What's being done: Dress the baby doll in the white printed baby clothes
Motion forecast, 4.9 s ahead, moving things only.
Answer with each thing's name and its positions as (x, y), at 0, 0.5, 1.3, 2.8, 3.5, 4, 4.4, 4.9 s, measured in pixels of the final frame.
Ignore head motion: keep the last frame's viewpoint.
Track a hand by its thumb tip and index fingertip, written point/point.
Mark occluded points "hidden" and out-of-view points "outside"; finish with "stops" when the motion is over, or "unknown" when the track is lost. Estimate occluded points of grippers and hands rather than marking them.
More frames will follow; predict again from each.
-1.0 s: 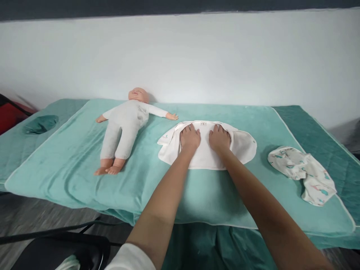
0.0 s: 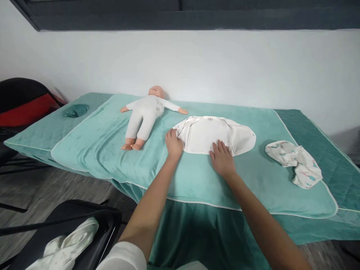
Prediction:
left hand: (177, 139)/(177, 130) (167, 124)/(166, 124) (167, 132)/(170, 127) (168, 135)/(170, 132) stops
right hand: (211, 152)/(214, 143) (210, 161)/(211, 150) (248, 146)/(256, 141) (250, 135)/(248, 133) (223, 131)/(223, 129) (241, 127)/(241, 124) (236, 130)/(237, 130) (235, 126)/(234, 125)

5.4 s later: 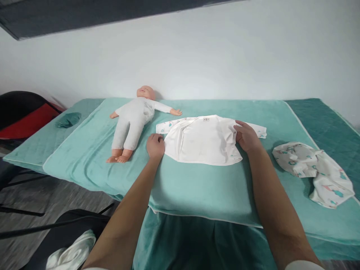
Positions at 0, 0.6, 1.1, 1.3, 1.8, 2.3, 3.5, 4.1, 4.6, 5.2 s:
baby doll: (136, 115) (136, 115) (136, 115) (136, 115) (136, 115) (136, 115) (131, 112) (190, 116) (205, 129) (207, 126)
white printed baby shirt: (204, 140) (202, 140) (205, 141) (204, 141) (204, 141) (200, 141) (200, 141) (200, 141) (200, 141) (187, 147)
left hand: (159, 141)/(163, 139) (160, 141)/(163, 139) (160, 141)/(163, 138) (160, 141)/(164, 138) (160, 140)/(164, 138) (175, 128)/(174, 126) (123, 115)/(128, 118) (181, 115)/(181, 114) (191, 131)/(189, 128) (181, 130)/(181, 127)
right hand: (234, 127)/(234, 122) (223, 157)/(231, 150) (254, 157)/(263, 151) (246, 158)/(248, 150) (239, 156)/(238, 153) (198, 141)/(199, 133) unknown

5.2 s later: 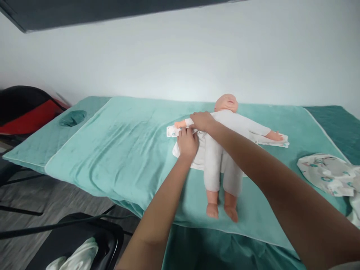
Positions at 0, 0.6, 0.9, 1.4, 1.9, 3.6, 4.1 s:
baby doll: (226, 132) (237, 134) (237, 134) (237, 134) (246, 136) stops
white printed baby shirt: (200, 152) (202, 150) (204, 149) (203, 149) (205, 146) (217, 135) (244, 150)
right hand: (190, 126)/(193, 121) (194, 129)/(201, 126) (195, 131)/(202, 128) (196, 127)/(199, 124) (261, 124)/(257, 124) unknown

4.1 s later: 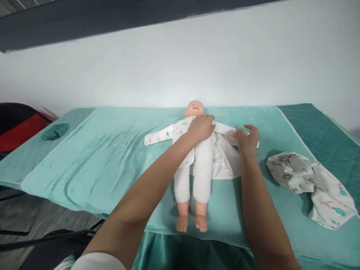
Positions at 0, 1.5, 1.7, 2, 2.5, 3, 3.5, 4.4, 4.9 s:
white printed baby shirt: (217, 154) (217, 155) (216, 150) (215, 151) (214, 149) (192, 143) stops
left hand: (214, 125)/(214, 121) (222, 126)/(229, 125) (219, 127)/(224, 128) (220, 127)/(221, 127) (223, 129)/(223, 126) (186, 119)/(189, 118) (170, 167)/(170, 159) (162, 170)/(164, 166) (169, 146)/(171, 145)
right hand: (239, 131)/(243, 127) (239, 129)/(238, 132) (252, 125)/(256, 133) (253, 122)/(254, 132) (225, 134)/(223, 121) (207, 145)/(203, 140) (208, 170)/(213, 161) (217, 169)/(214, 160) (211, 169)/(211, 163)

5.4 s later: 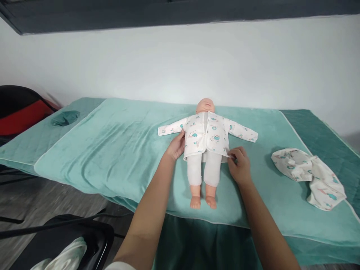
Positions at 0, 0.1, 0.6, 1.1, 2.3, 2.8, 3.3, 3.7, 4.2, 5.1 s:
baby doll: (206, 137) (206, 137) (205, 137) (206, 129) stops
white printed baby shirt: (206, 134) (206, 134) (206, 134) (206, 127) (207, 126) (206, 126) (206, 125) (210, 125) (213, 126) (222, 127)
left hand: (186, 129)/(193, 130) (185, 128)/(192, 130) (189, 132)/(193, 131) (192, 123)/(196, 121) (162, 122)/(162, 117) (182, 138)/(183, 131) (183, 134)/(185, 136) (179, 133)/(177, 133) (186, 138)/(184, 134) (182, 138)/(181, 136)
right hand: (229, 157)/(227, 156) (231, 158)/(228, 157) (225, 136)/(221, 134) (221, 126)/(222, 125) (250, 121)/(250, 119) (238, 140)/(251, 131) (228, 138)/(225, 139) (232, 136)/(231, 145) (229, 138)/(232, 132) (238, 138)/(233, 144)

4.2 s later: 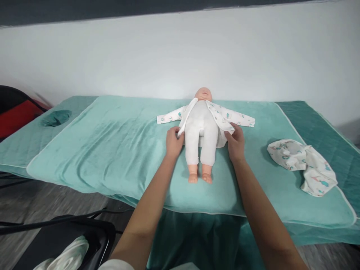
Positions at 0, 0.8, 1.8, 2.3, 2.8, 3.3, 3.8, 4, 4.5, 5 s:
white printed baby shirt: (208, 119) (215, 120) (221, 146) stops
white printed baby pants: (304, 161) (304, 161) (258, 175) (206, 190) (158, 246) (165, 239) (195, 204) (202, 202) (195, 191) (199, 187)
left hand: (182, 133)/(180, 130) (178, 133)/(178, 131) (200, 170)/(204, 171) (195, 180)/(192, 156) (130, 157)/(113, 175) unknown
right hand: (225, 131)/(228, 125) (234, 131)/(230, 137) unknown

